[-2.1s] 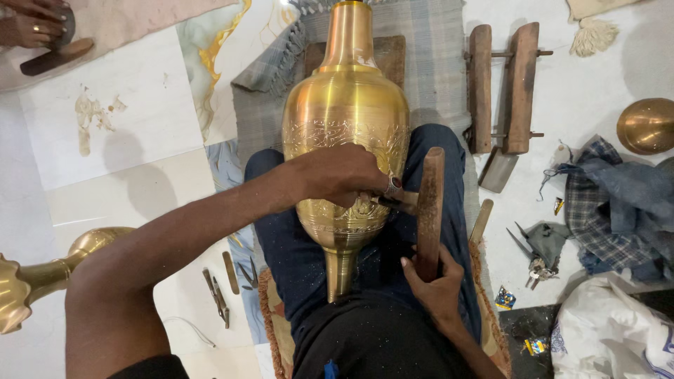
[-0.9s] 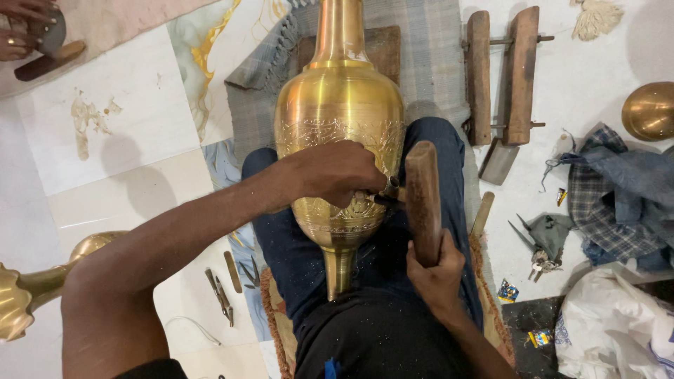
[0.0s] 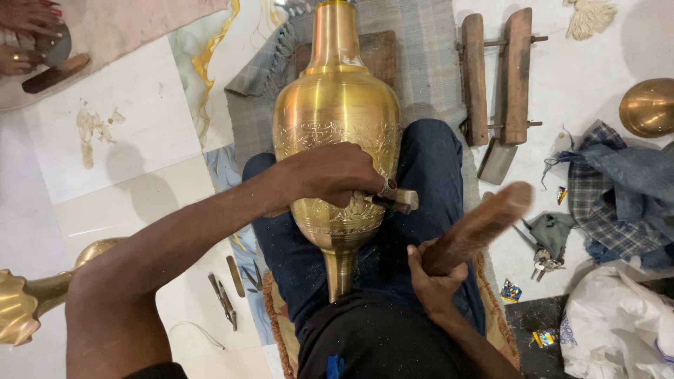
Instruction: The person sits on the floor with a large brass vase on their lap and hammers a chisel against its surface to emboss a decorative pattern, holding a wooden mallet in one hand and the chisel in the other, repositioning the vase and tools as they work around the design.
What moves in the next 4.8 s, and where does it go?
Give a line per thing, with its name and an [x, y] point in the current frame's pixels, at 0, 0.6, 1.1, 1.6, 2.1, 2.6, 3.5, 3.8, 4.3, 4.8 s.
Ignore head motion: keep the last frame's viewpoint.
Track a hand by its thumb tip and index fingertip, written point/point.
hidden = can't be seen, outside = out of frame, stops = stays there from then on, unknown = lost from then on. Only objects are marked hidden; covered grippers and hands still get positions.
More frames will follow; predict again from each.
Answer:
wooden mallet stick: [476, 228] [436, 200] [461, 225] [478, 228] [423, 206] [420, 200] [422, 196] [416, 194] [465, 190] [492, 185]
small dark metal chisel: [383, 202] [380, 199] [380, 201] [381, 200] [380, 199] [378, 196] [376, 190] stops
left hand: [346, 191]/[364, 189] [342, 193]/[366, 189] [344, 193]/[365, 190] [341, 192]/[365, 187] [342, 194]/[361, 186] [339, 201]/[380, 188] [344, 195]/[389, 182] [344, 196]/[388, 182] [337, 195]/[389, 178] [342, 195]/[387, 175]
right hand: [410, 241]/[421, 241] [408, 241]/[424, 235] [413, 235]/[424, 232] [413, 238]/[423, 240] [404, 244]/[419, 234] [404, 239]/[419, 232] [423, 247]/[438, 235] [417, 243]/[432, 234] [425, 237]/[439, 229] [430, 232]/[446, 225]

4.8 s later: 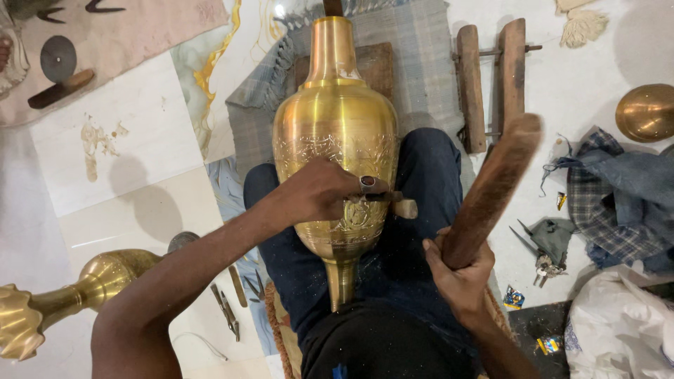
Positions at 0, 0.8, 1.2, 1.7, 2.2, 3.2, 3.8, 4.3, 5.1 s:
wooden mallet stick: [491, 193] [452, 191] [427, 185] [430, 202] [430, 220] [420, 220] [429, 213] [433, 211] [449, 214]
small dark metal chisel: [377, 197] [377, 197] [374, 194] [376, 182] [383, 208] [381, 208] [382, 206] [381, 204] [385, 199]
left hand: [343, 205]/[387, 184] [340, 204]/[384, 185] [339, 205]/[380, 184] [347, 195]/[382, 170] [340, 205]/[393, 196] [337, 207]/[381, 196] [341, 207]/[380, 193] [342, 211]/[382, 192] [345, 188]/[371, 185]
right hand: [431, 240]/[446, 232] [421, 244]/[436, 234] [424, 237]/[440, 229] [403, 257]/[417, 242] [405, 265]/[417, 258] [404, 251]/[420, 246] [408, 253]/[422, 244] [412, 253]/[426, 242] [411, 242]/[423, 235]

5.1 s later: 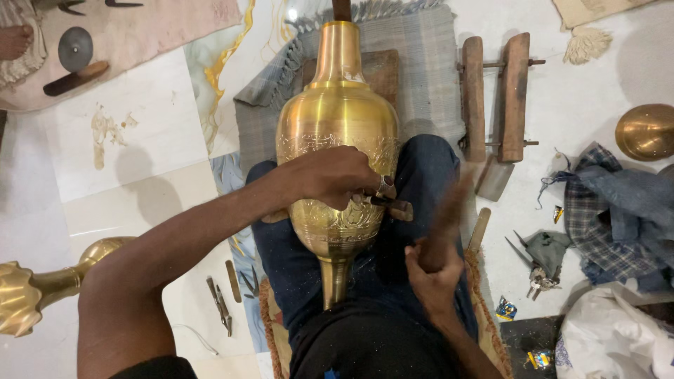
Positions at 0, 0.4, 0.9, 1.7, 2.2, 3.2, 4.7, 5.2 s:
wooden mallet stick: [447, 221] [484, 217] [498, 215] [443, 193] [443, 197] [453, 198] [460, 195] [486, 197]
small dark metal chisel: [383, 203] [388, 200] [396, 199] [396, 196] [395, 196] [398, 195] stops
left hand: [345, 190]/[371, 188] [361, 193]/[395, 192] [370, 191]/[398, 187] [372, 193]/[390, 185] [377, 190]/[392, 185] [375, 190]/[394, 183] [377, 184]/[402, 178] [378, 188]/[404, 183]
right hand: [407, 247]/[420, 240] [422, 239]/[436, 237] [427, 238]/[441, 238] [413, 242]/[425, 229] [413, 239]/[426, 228] [417, 235]/[430, 231] [424, 237]/[435, 229] [431, 233]/[447, 225]

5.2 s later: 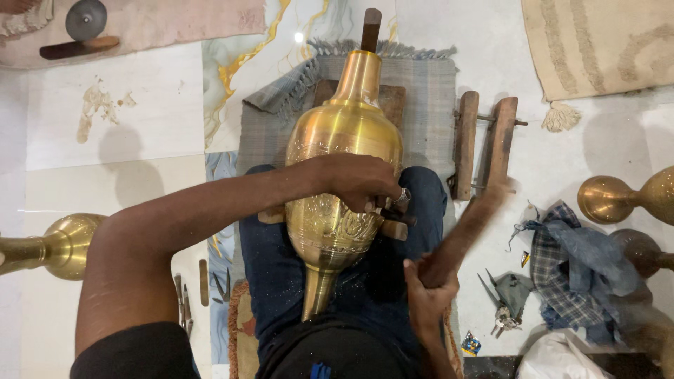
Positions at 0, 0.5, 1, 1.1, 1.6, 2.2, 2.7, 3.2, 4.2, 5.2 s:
wooden mallet stick: [465, 234] [478, 240] [455, 237] [448, 236] [477, 251] [425, 222] [434, 235] [443, 234] [488, 258] [432, 230]
small dark metal chisel: [391, 215] [391, 215] [391, 215] [390, 215] [390, 216] [391, 214] [392, 214] [391, 215] [394, 213] [287, 183]
left hand: [370, 209]/[395, 208] [368, 204]/[394, 202] [367, 207]/[400, 207] [368, 205]/[400, 207] [366, 206]/[396, 207] [369, 205]/[396, 204] [366, 202]/[401, 204] [369, 205]/[402, 209] [370, 203]/[403, 208] [299, 200]/[291, 175]
right hand: [412, 260]/[427, 255] [414, 259]/[428, 257] [405, 261]/[419, 256] [402, 260]/[415, 256] [408, 259]/[425, 258] [394, 267]/[408, 259] [395, 262]/[406, 259] [396, 264]/[407, 262] [410, 267]/[424, 266] [405, 257]/[412, 254]

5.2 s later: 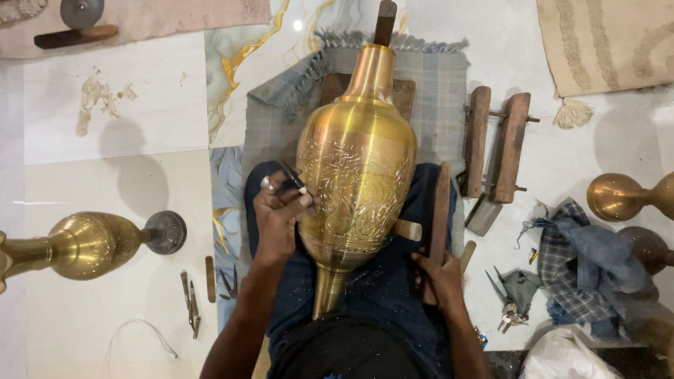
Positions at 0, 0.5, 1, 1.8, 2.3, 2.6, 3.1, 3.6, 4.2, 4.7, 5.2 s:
wooden mallet stick: [439, 226] [447, 238] [427, 236] [357, 118] [335, 146] [336, 143] [333, 164] [350, 123] [355, 166] [339, 116] [354, 111]
small dark metal chisel: [295, 180] [340, 167] [351, 191] [352, 195] [348, 197] [350, 196] [346, 199] [349, 187] [352, 194] [356, 185] [362, 184]
left hand: [308, 197]/[298, 171] [345, 191]/[353, 174] [344, 200]/[353, 186] [340, 202]/[352, 183] [337, 203]/[344, 186] [338, 199]/[349, 180] [339, 200]/[345, 191] [339, 191]/[348, 176] [336, 194]/[352, 174] [337, 196]/[353, 175] [344, 197]/[355, 174]
right hand: [412, 253]/[418, 250] [410, 268]/[427, 263] [404, 284]/[424, 276] [425, 216]/[432, 189] [424, 219]/[432, 195] [411, 225]/[430, 198] [420, 225]/[422, 194] [411, 207]/[416, 180] [437, 215]/[432, 177] [417, 201]/[423, 176] [425, 198]/[434, 174]

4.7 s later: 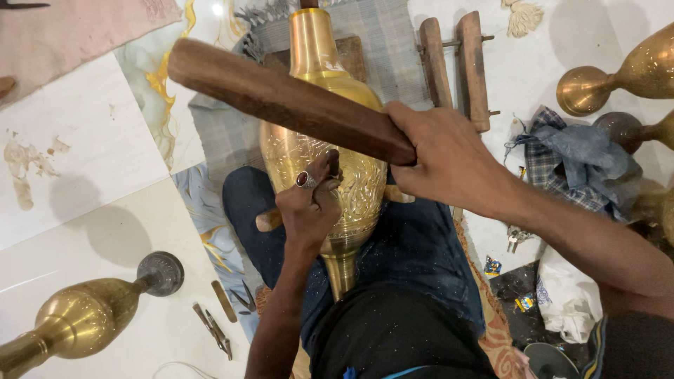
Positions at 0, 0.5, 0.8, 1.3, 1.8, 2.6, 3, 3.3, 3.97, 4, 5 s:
wooden mallet stick: [293, 102] [305, 91] [312, 125] [316, 149] [303, 136] [296, 87] [297, 102] [316, 142] [301, 95] [305, 117] [297, 99]
left hand: [319, 182]/[327, 156] [326, 181]/[330, 154] [324, 179]/[330, 157] [324, 177]/[331, 155] [324, 175]/[326, 155] [322, 168]/[322, 149] stops
right hand: [400, 164]/[398, 136] [407, 157]/[409, 131] [410, 164]/[405, 132] [410, 176]/[405, 146] [407, 166]/[396, 133] [399, 151]/[392, 123] [396, 153]/[390, 127] [410, 156]/[395, 127] [406, 163]/[399, 133] [406, 164]/[401, 132] [394, 155]/[397, 126]

